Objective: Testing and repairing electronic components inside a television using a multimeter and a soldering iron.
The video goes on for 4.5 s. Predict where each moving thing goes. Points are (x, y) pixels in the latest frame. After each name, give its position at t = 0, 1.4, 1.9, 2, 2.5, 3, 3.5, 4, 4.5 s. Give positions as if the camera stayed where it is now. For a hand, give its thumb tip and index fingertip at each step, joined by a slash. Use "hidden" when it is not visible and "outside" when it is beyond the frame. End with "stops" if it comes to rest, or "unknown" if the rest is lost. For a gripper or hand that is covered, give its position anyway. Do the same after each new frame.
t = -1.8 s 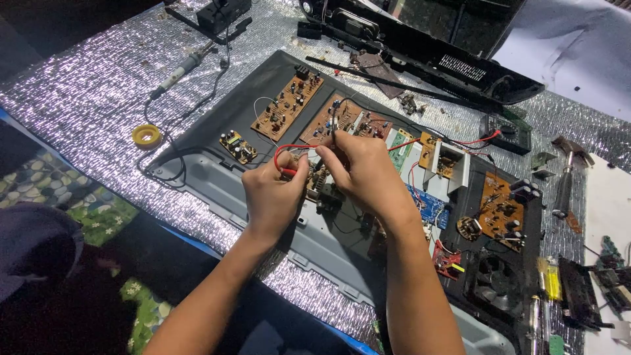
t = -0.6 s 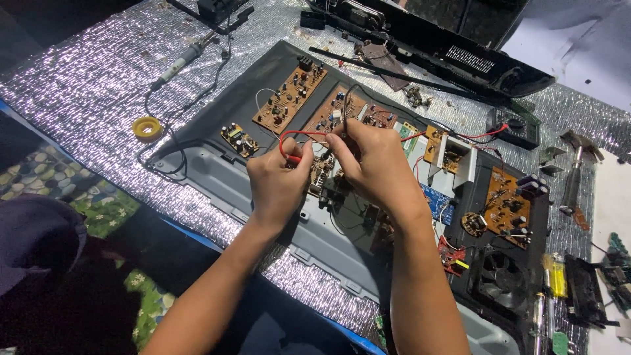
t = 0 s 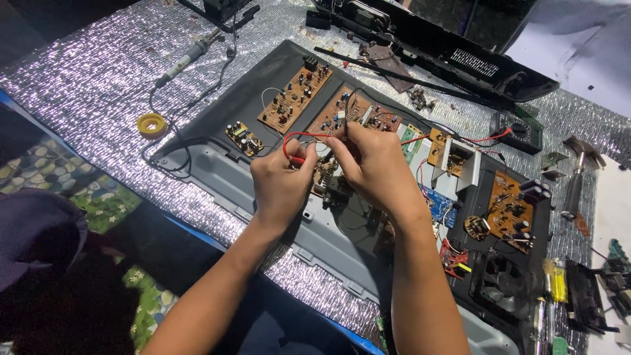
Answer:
red multimeter probe: (298, 161) (288, 154) (282, 143) (282, 142) (285, 148) (292, 142) (295, 133) (292, 124) (295, 123)
black multimeter probe: (345, 138) (340, 139) (324, 146) (321, 146) (317, 146) (334, 141) stops
left hand: (313, 147)/(304, 169) (303, 137)/(302, 161) (295, 124)/(291, 148) (296, 126)/(291, 149) (296, 128)/(292, 153) (300, 123)/(297, 146) (301, 122)/(296, 140) (301, 120)/(294, 133) (302, 120)/(295, 130)
right hand: (333, 140)/(331, 141) (330, 139)/(329, 140) (329, 134)/(325, 137) (325, 135)/(324, 137) (319, 135)/(318, 138) stops

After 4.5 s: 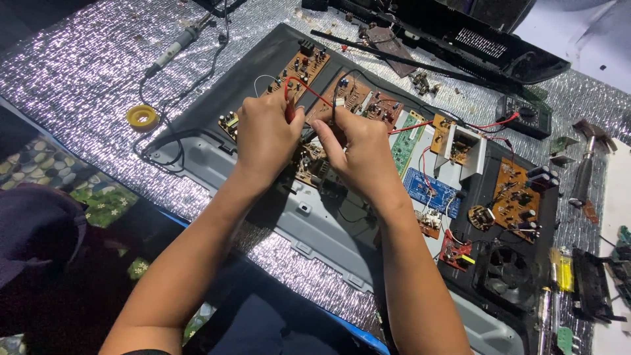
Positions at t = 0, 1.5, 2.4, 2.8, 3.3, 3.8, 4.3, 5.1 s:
red multimeter probe: (290, 112) (288, 115) (288, 121) (288, 120) (288, 120) (289, 122) (290, 128) (290, 133)
left hand: (297, 109)/(290, 120) (302, 111)/(294, 120) (302, 116)/(291, 127) (301, 116)/(292, 127) (301, 116)/(293, 127) (305, 118)/(294, 129) (303, 122)/(293, 137) (306, 125)/(297, 141)

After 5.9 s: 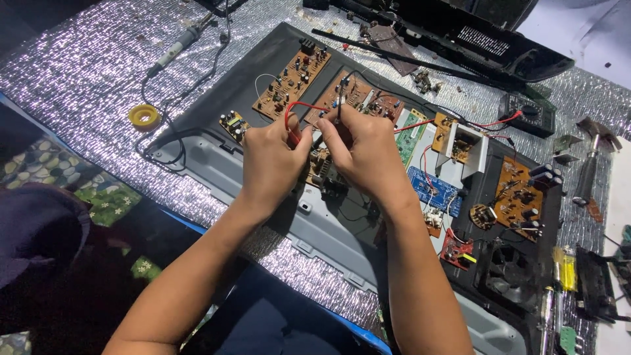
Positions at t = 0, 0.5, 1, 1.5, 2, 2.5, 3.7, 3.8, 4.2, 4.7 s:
red multimeter probe: (294, 139) (293, 139) (293, 137) (285, 137) (279, 135) stops
black multimeter probe: (339, 125) (339, 125) (340, 123) (339, 122) (328, 128) stops
left hand: (309, 128)/(299, 144) (307, 129)/(298, 145) (307, 128)/(299, 144) (301, 127)/(289, 143) (298, 128)/(286, 142) stops

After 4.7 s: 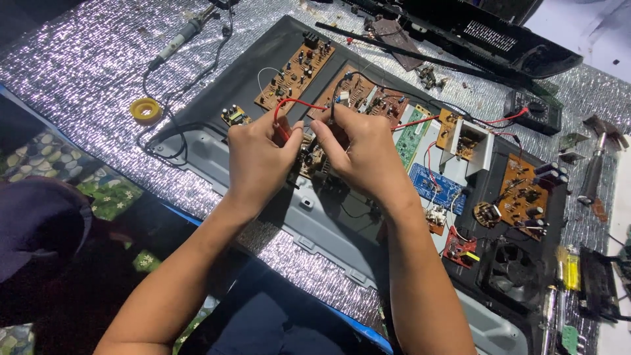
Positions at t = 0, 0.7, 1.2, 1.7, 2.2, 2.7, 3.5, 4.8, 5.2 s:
red multimeter probe: (281, 134) (283, 142) (281, 148) (280, 148) (290, 147) (293, 151) (294, 147) (292, 145) (298, 148)
black multimeter probe: (330, 124) (332, 128) (333, 132) (332, 131) (336, 131) (336, 131) (337, 130) (343, 127) (341, 126)
left hand: (299, 125)/(290, 141) (303, 132)/(293, 148) (298, 140)/(290, 156) (299, 140)/(290, 156) (308, 137)/(298, 154) (309, 140)/(300, 157) (310, 137)/(299, 156) (310, 133)/(300, 154) (316, 135)/(304, 155)
right hand: (317, 124)/(318, 130) (323, 134)/(322, 140) (320, 136)/(320, 142) (321, 137)/(321, 142) (325, 136)/(325, 141) (325, 134)/(326, 140) (326, 135)/(323, 138) (328, 128)/(326, 134) (326, 127)/(327, 131)

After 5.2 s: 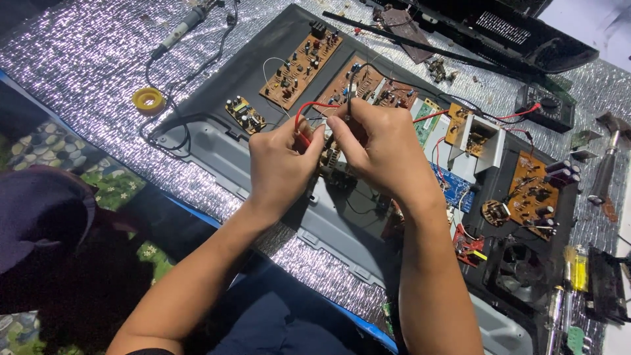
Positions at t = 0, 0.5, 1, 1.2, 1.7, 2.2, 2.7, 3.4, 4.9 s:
red multimeter probe: (304, 141) (303, 141) (300, 138) (301, 139) (302, 138) (302, 137) (301, 130) (298, 129) (287, 126)
black multimeter probe: (348, 119) (349, 120) (348, 119) (346, 120) (346, 119) (348, 118) (350, 117) (350, 118) (318, 146)
left hand: (322, 128)/(310, 148) (322, 127)/(311, 147) (320, 125)/(308, 146) (321, 127)/(309, 146) (322, 126)/(309, 147) (320, 125)/(310, 147) (317, 117)/(311, 138) (315, 116)/(307, 135) (305, 117)/(293, 146)

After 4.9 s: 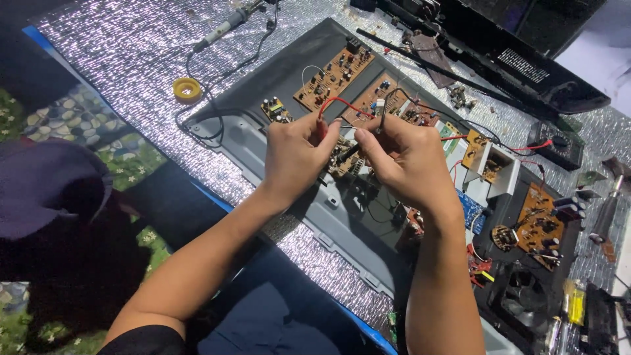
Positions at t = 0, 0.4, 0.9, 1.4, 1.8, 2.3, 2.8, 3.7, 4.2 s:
black multimeter probe: (351, 152) (352, 156) (350, 157) (351, 156) (353, 151) (351, 142) (347, 144) (340, 150) (339, 146)
left hand: (341, 123)/(325, 148) (335, 121)/(324, 147) (336, 124)/(326, 148) (334, 123)/(323, 147) (335, 119)/(322, 146) (331, 116)/(318, 145) (328, 119)/(316, 146) (332, 119)/(318, 145) (328, 112)/(312, 138)
right hand: (362, 135)/(357, 139) (360, 140)/(358, 144) (359, 139)/(356, 142) (359, 138)/(358, 140) (364, 133)/(361, 137) (364, 125)/(358, 129) (357, 128)/(352, 131) (347, 135)/(345, 140) (349, 131)/(345, 133)

